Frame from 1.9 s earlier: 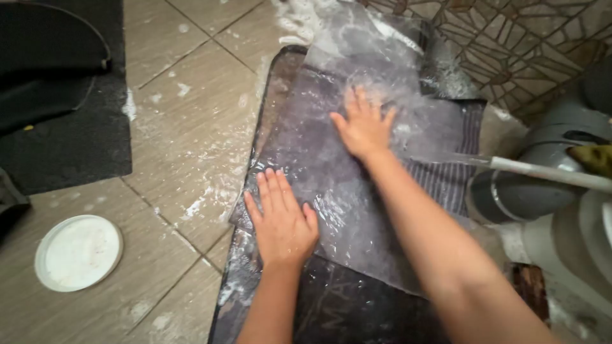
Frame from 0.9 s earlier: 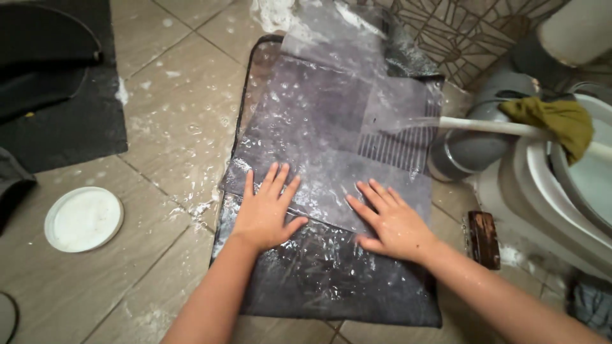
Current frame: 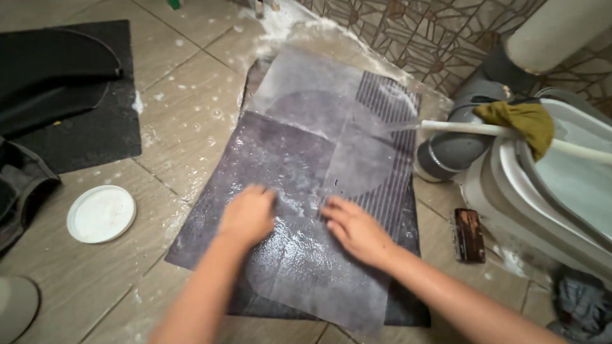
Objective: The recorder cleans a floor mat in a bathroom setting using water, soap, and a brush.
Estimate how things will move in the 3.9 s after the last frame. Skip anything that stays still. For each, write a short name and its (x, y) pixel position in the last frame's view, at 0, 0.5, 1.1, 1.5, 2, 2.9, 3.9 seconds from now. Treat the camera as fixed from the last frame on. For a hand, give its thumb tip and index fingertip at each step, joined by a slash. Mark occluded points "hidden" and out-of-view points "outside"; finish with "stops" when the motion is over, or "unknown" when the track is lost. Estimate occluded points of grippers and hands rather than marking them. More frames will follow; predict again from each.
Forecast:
purple-grey patterned floor mat: (311, 186) (306, 178) (308, 170) (307, 169) (304, 182) stops
left hand: (268, 210)/(271, 198) (308, 168)/(282, 141) (310, 168)/(276, 143) (309, 168)/(275, 142) (300, 169)/(270, 146) (255, 212)/(228, 186) (264, 190)/(252, 168)
right hand: (327, 233)/(319, 221) (335, 130)/(349, 120) (282, 146)/(271, 123) (305, 141)/(315, 112) (316, 190)/(318, 159) (315, 132)/(339, 108) (296, 217)/(286, 185)

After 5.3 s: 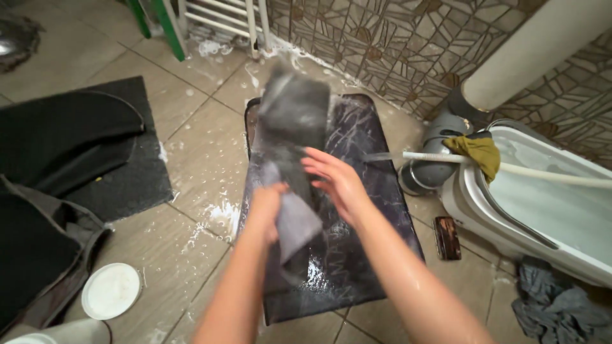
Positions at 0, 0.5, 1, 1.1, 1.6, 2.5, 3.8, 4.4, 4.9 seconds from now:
purple-grey patterned floor mat: (292, 167) (310, 113) outside outside (310, 178) (307, 172) stops
left hand: (286, 184)/(287, 187) (266, 44)/(275, 53) outside outside (250, 228)/(247, 222) (285, 209)/(281, 186) (286, 200)/(278, 179) stops
right hand: (319, 164)/(309, 150) (373, 156)/(339, 151) outside outside (373, 247)/(367, 263) (309, 204)/(306, 174) (310, 229)/(310, 197) (342, 189)/(346, 164) (352, 203)/(359, 175)

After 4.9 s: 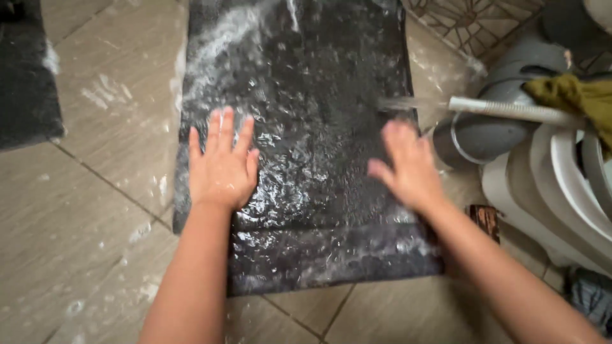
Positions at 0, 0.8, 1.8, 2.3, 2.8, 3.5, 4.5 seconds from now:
purple-grey patterned floor mat: (296, 110) (299, 110) (297, 84) (290, 80) (295, 88) (284, 130) (276, 112)
dark marbled mat with black trim: (330, 258) (330, 258) (330, 258) (330, 258) (330, 258) (120, 241) (124, 220)
left hand: (255, 151)/(248, 117) (249, 148)/(229, 114) (228, 169)/(187, 140) (228, 170)/(185, 141) (229, 175)/(191, 143) (251, 154)/(229, 119) (252, 154)/(229, 117)
right hand: (360, 171)/(375, 129) (401, 177)/(426, 129) (244, 87)/(274, 46) (265, 59)/(303, 28) (332, 110)/(355, 68) (294, 167)/(291, 117) (240, 55)/(237, 18)

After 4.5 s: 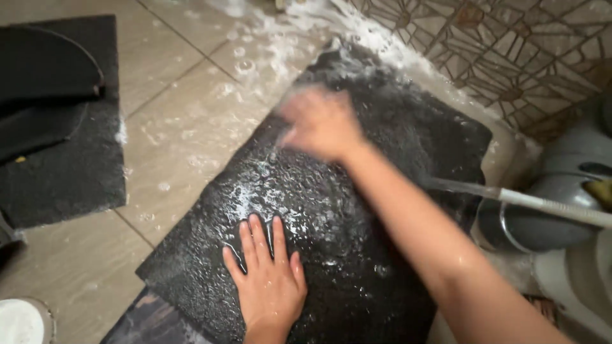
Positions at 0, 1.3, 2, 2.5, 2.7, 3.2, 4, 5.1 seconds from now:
purple-grey patterned floor mat: (320, 205) (313, 226) (324, 262) (321, 222) (360, 194) (354, 211) (322, 254) (416, 212)
left hand: (295, 254)/(274, 215) (303, 251)/(281, 209) (241, 319)/(184, 300) (238, 319)/(180, 302) (251, 320)/(189, 303) (301, 302)/(253, 265) (343, 321)/(291, 268) (406, 289)/(367, 222)
right hand: (284, 144)/(283, 108) (378, 197)/(377, 179) (461, 242)/(446, 223) (396, 169)/(409, 149) (431, 126)/(442, 118) (389, 242)/(390, 213) (346, 257)/(358, 211) (387, 249)/(394, 208)

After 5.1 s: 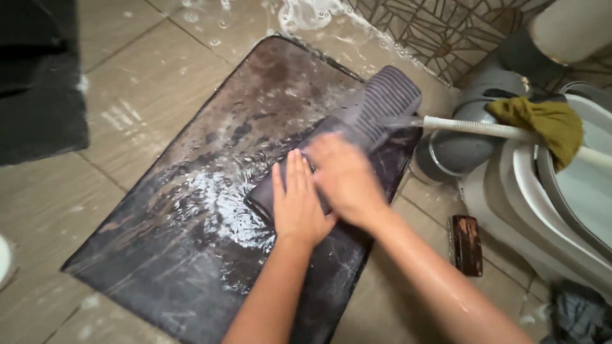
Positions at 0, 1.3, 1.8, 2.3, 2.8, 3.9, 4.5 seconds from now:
purple-grey patterned floor mat: (339, 143) (334, 133) (318, 150) (321, 157) (332, 150) (359, 149) (352, 154)
left hand: (336, 209)/(302, 156) (334, 185)/(314, 140) (340, 193)/(314, 142) (337, 193)/(299, 149) (341, 182)/(304, 147) (329, 169)/(312, 143) (379, 196)/(339, 141)
right hand: (317, 174)/(323, 142) (363, 92)/(411, 74) (337, 140)/(330, 114) (308, 133)/(321, 131) (339, 71)/(345, 87) (340, 205)/(345, 208) (347, 97)/(374, 78)

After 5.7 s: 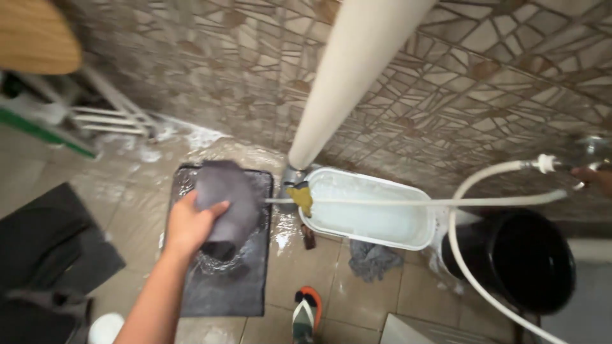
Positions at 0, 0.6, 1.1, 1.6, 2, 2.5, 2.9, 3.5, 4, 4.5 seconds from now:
purple-grey patterned floor mat: (228, 205) (282, 183) (174, 208) (192, 162) (189, 196) (224, 243) (166, 234) (158, 114) (180, 117) outside
left hand: (226, 202)/(216, 193) (247, 174)/(257, 153) (154, 233)/(182, 202) (143, 189)/(163, 175) (183, 188)/(227, 179) (132, 250)/(238, 293) (83, 333)/(190, 236) (92, 129)/(99, 77) (135, 156)/(133, 82) outside
right hand: (561, 168)/(574, 176) (318, 201)/(353, 153) (223, 118)/(196, 56) (228, 116)/(199, 88) (214, 154)/(154, 125) (256, 125)/(300, 74) (236, 108)/(247, 87) (208, 173)/(203, 165) (244, 182)/(226, 179) (147, 173)/(149, 72)

